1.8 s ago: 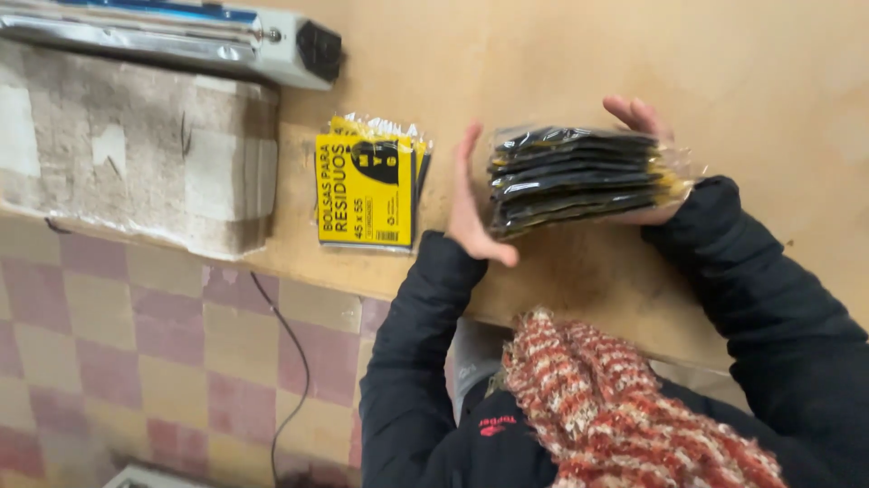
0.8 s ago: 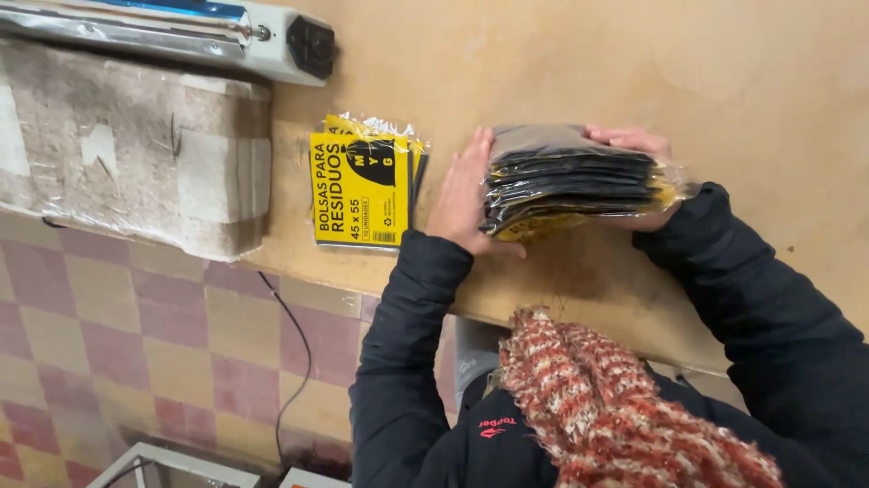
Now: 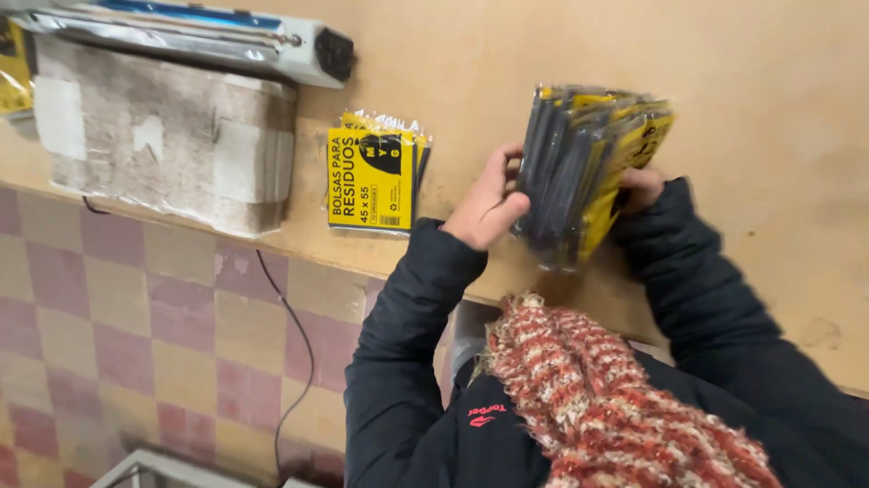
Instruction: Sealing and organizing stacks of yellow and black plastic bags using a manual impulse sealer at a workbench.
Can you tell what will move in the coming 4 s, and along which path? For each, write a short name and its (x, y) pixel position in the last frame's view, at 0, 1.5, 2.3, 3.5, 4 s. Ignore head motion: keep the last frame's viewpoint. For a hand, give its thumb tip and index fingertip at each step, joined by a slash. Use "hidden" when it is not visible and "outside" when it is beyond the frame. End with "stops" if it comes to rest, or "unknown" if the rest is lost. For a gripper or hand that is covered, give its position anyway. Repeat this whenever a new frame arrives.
thick stack of yellow and black bag packets: (587, 174) (658, 151) (665, 160) (643, 181) (586, 107)
left hand: (532, 201)/(526, 144) (608, 149)/(604, 106) (646, 187)/(618, 101) (633, 189)/(625, 102) (566, 117)/(560, 86)
right hand: (617, 170)/(591, 141) (652, 225)/(627, 202) (654, 224)/(627, 205) (628, 150)/(602, 144) (600, 110)/(593, 85)

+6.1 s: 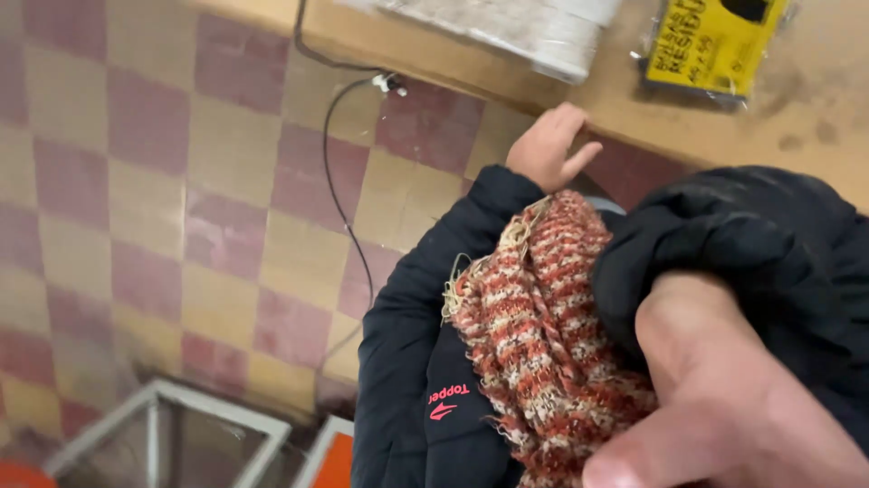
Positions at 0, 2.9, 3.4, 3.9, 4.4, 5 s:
yellow garbage bag packet: hidden outside outside outside (435, 7) (406, 6)
left hand: (594, 148)/(580, 130) outside outside outside outside outside

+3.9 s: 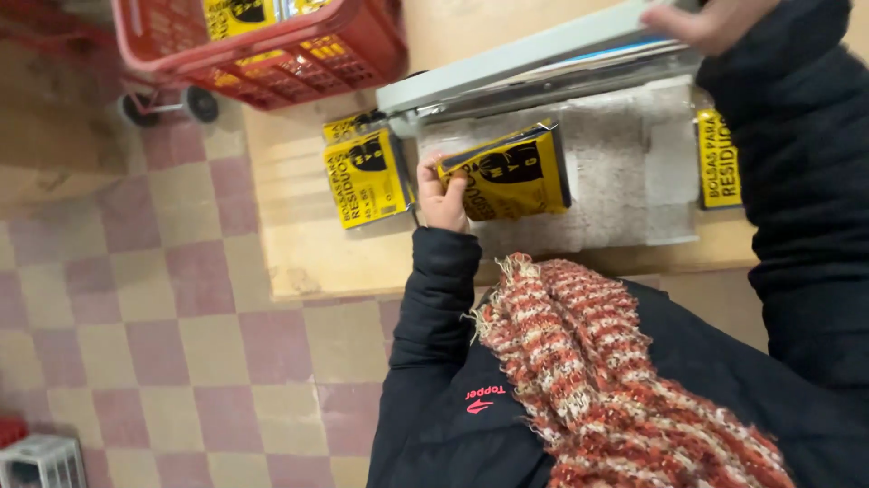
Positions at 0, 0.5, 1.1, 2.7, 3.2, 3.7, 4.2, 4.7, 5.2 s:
grey impulse sealer lever arm: (548, 77) (506, 52) (506, 52) (506, 52) (506, 52) (511, 72) (513, 82) (513, 90) (516, 89)
yellow garbage bag packet: (505, 174) (532, 180) (509, 187) (487, 148) (491, 140) stops
yellow garbage bag packet: hidden hidden (562, 146) (601, 131) (602, 128) (593, 134) stops
left hand: (459, 175)/(443, 158) (478, 171)/(467, 162) (458, 166)/(460, 166) (473, 133)/(454, 117) (541, 163)/(525, 113) (552, 202)/(519, 205) (410, 202)/(401, 221) (324, 157)/(315, 167) (326, 156)/(323, 155)

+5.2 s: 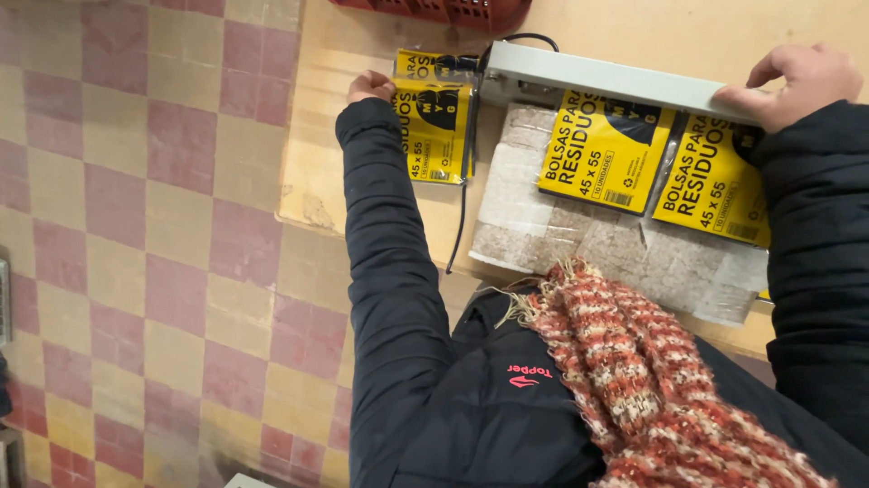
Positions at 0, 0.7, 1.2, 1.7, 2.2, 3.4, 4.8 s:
grey impulse sealer lever arm: (665, 89) (668, 81) (715, 71) (730, 61) stops
yellow garbage bag packet: (717, 179) (717, 179) (717, 179) (765, 148) (795, 170) (785, 213) outside
yellow garbage bag packet: (432, 131) (436, 125) (558, 239) (617, 236) (618, 241) (628, 216) (614, 137)
left hand: (391, 83)/(388, 81) (387, 84)/(386, 84) (508, 149)/(506, 150) (609, 159)/(620, 148) (591, 165)/(591, 165) (573, 144)/(573, 144) (559, 90)/(536, 98)
right hand: (732, 101)/(761, 93) (731, 94)/(761, 78) (721, 70)/(767, 42) (802, 152)/(861, 149) (839, 173)/(840, 160) (832, 215)/(827, 216) (815, 111)/(803, 103)

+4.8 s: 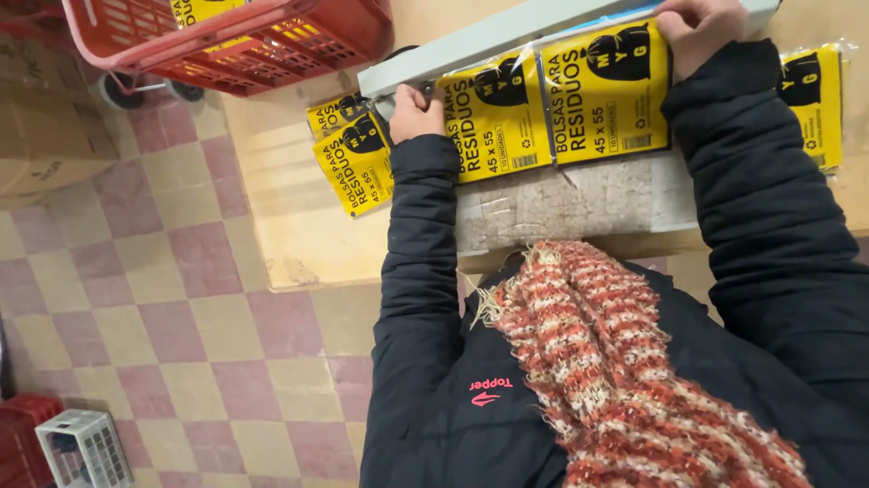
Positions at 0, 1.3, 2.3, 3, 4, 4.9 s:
grey impulse sealer lever arm: (530, 23) (530, 23) hidden (535, 38) (569, 33) (564, 23)
yellow garbage bag packet: (356, 165) (356, 165) (356, 165) (356, 165) (347, 138) (512, 221)
left hand: (438, 91)/(420, 105) (446, 104)/(428, 112) (530, 220)/(519, 184) (381, 176)/(347, 173) (291, 97)/(295, 101) (494, 146)/(495, 137)
right hand: (673, 20)/(661, 15) (668, 38)/(694, 17) unknown

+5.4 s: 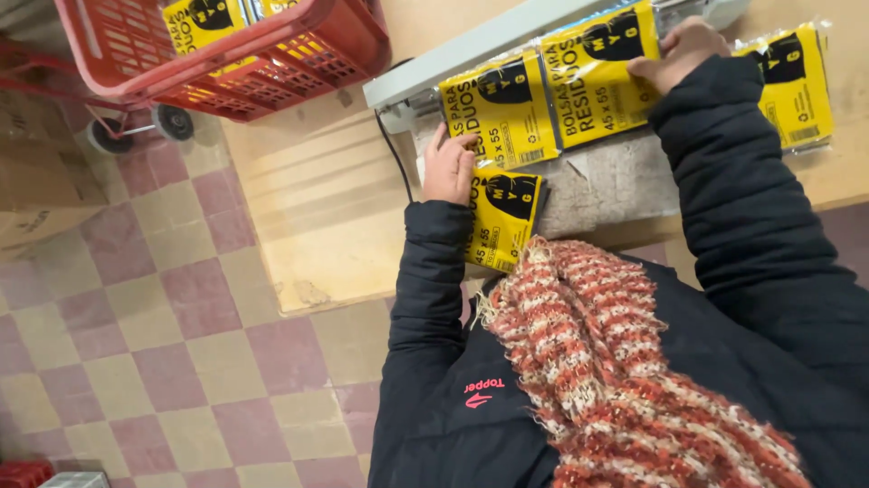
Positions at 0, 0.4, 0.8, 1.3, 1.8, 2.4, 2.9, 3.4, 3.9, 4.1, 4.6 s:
yellow garbage bag packet: (498, 113) (524, 109) (521, 112) hidden hidden hidden hidden hidden hidden hidden hidden
yellow garbage bag packet: (604, 75) (651, 74) (590, 100) (596, 76) (757, 78) (802, 37) stops
yellow garbage bag packet: (500, 220) (504, 218) (514, 221) (506, 212) (503, 202) (551, 164) (536, 168) (550, 161) (487, 134) (484, 129) (482, 121)
yellow garbage bag packet: hidden hidden hidden hidden hidden hidden (589, 164) (604, 121) (616, 87) (618, 85) (603, 79)
left hand: (469, 154)/(472, 149) (474, 154)/(487, 144) (487, 155)/(499, 155) (480, 150)/(492, 156) (467, 146)/(471, 159) (482, 139)/(481, 135) (475, 151)/(472, 152) (481, 174)/(484, 169) (433, 93)/(431, 92) (421, 100)/(414, 103) (424, 87)/(417, 99)
right hand: (629, 70)/(676, 66) (675, 52)/(683, 39) (626, 69)/(634, 46) (612, 65)/(627, 24) (781, 61)/(787, 63) (595, 111)/(586, 95) (605, 118)/(598, 117) (654, 118)/(661, 120) (673, 6)/(681, 3) (679, 3)/(680, 2) outside

